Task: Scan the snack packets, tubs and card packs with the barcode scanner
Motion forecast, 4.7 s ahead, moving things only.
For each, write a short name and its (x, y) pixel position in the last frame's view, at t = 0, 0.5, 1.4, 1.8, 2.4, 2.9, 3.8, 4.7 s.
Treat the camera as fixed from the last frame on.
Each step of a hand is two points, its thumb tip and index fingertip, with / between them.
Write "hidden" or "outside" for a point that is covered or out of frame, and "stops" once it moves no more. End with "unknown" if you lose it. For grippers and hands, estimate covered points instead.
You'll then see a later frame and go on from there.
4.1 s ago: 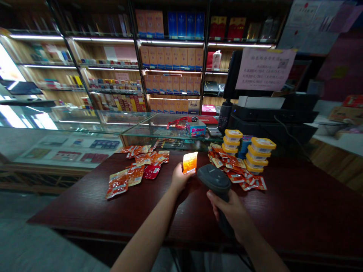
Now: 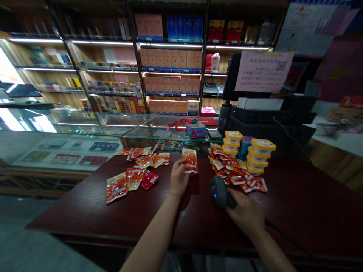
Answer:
dark gray barcode scanner: (220, 193) (229, 180) (218, 195) (218, 195) (218, 195) (219, 198) (219, 198) (221, 195)
orange snack packet: (190, 161) (192, 160) (191, 160) (217, 148) (221, 150) hidden hidden hidden
orange snack packet: (145, 162) (145, 162) (145, 162) (145, 162) (145, 162) (145, 162) (158, 161) (186, 170)
left hand: (188, 170)/(189, 169) (191, 172)/(194, 170) (188, 171)/(191, 165) (211, 155)/(214, 152) (220, 155)/(218, 143) (172, 165)/(167, 160) (165, 162)/(165, 163) (185, 167)/(179, 158)
right hand: (230, 203)/(226, 190) (219, 187)/(220, 189) (231, 206)/(225, 192) (230, 205)/(224, 192) (230, 207)/(224, 194) (231, 207)/(225, 196) (229, 206)/(225, 196) (228, 204)/(224, 193)

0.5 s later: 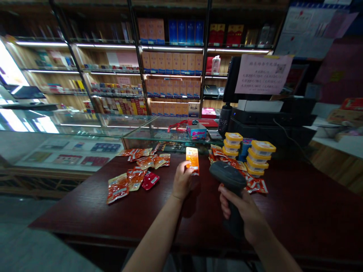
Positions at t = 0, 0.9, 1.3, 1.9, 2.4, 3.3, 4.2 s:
dark gray barcode scanner: (229, 181) (218, 196) (218, 196) (218, 196) (219, 199) (219, 199) (221, 196)
orange snack packet: (192, 161) (192, 161) (218, 149) (221, 151) hidden hidden hidden
orange snack packet: (146, 162) (146, 162) (146, 162) (146, 162) (146, 162) (159, 162) (186, 171)
left hand: (191, 173)/(195, 171) (188, 172)/(191, 166) (211, 156)/(214, 153) (221, 156)/(219, 144) (172, 166)/(167, 161) (165, 163)/(166, 164) (186, 168)/(180, 159)
right hand: (219, 187)/(220, 190) (231, 207)/(225, 193) (230, 206)/(224, 193) (230, 208)/(224, 195) (231, 208)/(225, 197) (229, 207)/(225, 197) (228, 205)/(224, 194)

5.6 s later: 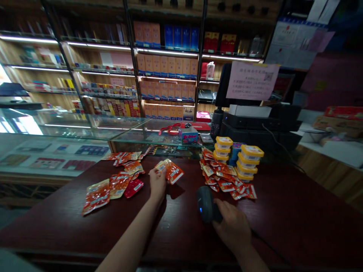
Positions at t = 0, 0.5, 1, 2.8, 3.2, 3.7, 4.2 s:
dark gray barcode scanner: (206, 205) (206, 205) (206, 206) (202, 192) (201, 198) (205, 203) (205, 203)
orange snack packet: (171, 172) (205, 146) (209, 154) hidden hidden hidden hidden
orange snack packet: (157, 168) (157, 168) (157, 168) (178, 169) (176, 169) (185, 164) (225, 162)
left hand: (166, 168)/(161, 168) (205, 146)/(203, 148) (201, 152)/(202, 151) (184, 174)/(181, 167) (183, 171)/(179, 166) (187, 169)/(182, 164) (219, 165)/(221, 166)
right hand: (218, 218)/(213, 203) (220, 219)/(212, 203) (221, 219)/(213, 203) (193, 205)/(196, 200) (202, 211)/(203, 199) (215, 215)/(212, 202) (215, 214)/(212, 201)

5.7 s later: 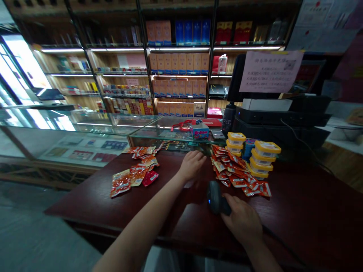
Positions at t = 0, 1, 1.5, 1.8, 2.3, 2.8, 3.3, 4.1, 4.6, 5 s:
dark gray barcode scanner: (216, 198) (216, 198) (216, 198) (216, 198) (223, 193) (220, 195) (223, 206) stops
orange snack packet: (121, 182) (165, 162) (182, 153) (186, 159) (184, 162) (190, 167) (197, 172) (215, 177) stops
left hand: (203, 163)/(206, 158) (172, 164)/(167, 161) (185, 160)/(180, 150) (193, 168)/(190, 162) (192, 168)/(189, 164) unknown
right hand: (226, 209)/(222, 196) (225, 208)/(222, 199) (225, 208)/(222, 196) (225, 209)/(223, 196) (218, 205)/(218, 193) (214, 207)/(214, 196) (238, 217)/(231, 202) stops

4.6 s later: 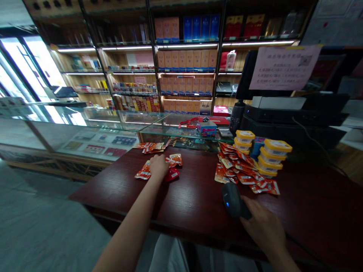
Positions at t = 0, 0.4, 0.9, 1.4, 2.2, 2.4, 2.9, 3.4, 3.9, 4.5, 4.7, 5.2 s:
dark gray barcode scanner: (233, 200) (233, 201) (232, 199) (232, 192) (222, 182) (222, 182) (241, 188) (238, 191) (237, 193) (233, 194) (233, 194) (230, 195)
orange snack packet: (166, 161) (168, 159) (196, 154) (202, 157) (199, 161) (200, 161) (208, 164) (220, 169) stops
orange snack packet: (176, 159) (176, 159) (176, 159) (176, 159) (176, 159) (176, 159) (176, 159) (176, 159) (176, 159) (177, 157) (176, 152) (199, 164)
left hand: (169, 162)/(167, 159) (167, 165)/(163, 159) (198, 158)/(192, 156) (203, 163)/(201, 163) (206, 168)/(202, 161) (206, 169)/(201, 161) (210, 169)/(203, 166) (219, 177)/(219, 172) (211, 170)/(208, 162) (180, 159)/(171, 157) (180, 157)/(174, 152) (205, 169)/(198, 163)
right hand: (246, 212)/(240, 198) (245, 212)/(239, 198) (245, 210)/(239, 198) (238, 203)/(235, 191) (217, 194)/(216, 182) (217, 194)/(216, 183) (247, 199)/(248, 189) (248, 204)/(246, 191) (246, 205)/(244, 192) (243, 204)/(240, 193) (242, 204)/(240, 193) (240, 206)/(233, 191)

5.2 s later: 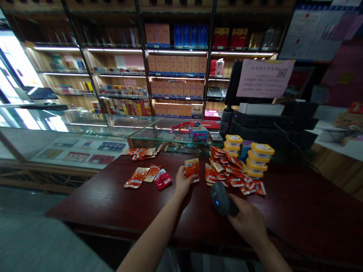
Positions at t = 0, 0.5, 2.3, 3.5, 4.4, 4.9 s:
dark gray barcode scanner: (222, 199) (218, 189) (211, 190) (220, 200) stops
orange snack packet: (192, 170) (190, 168) (190, 169) (208, 169) stops
orange snack packet: (152, 173) (152, 173) (152, 173) (152, 173) (155, 171) (176, 165)
left hand: (197, 175)/(191, 169) (194, 174)/(191, 166) (193, 173)/(189, 168) (197, 170)/(195, 164) (159, 163)/(156, 162) (171, 158)/(169, 161)
right hand: (231, 209)/(225, 195) (211, 200)/(214, 199) (212, 200)/(212, 192) (229, 207)/(225, 198) stops

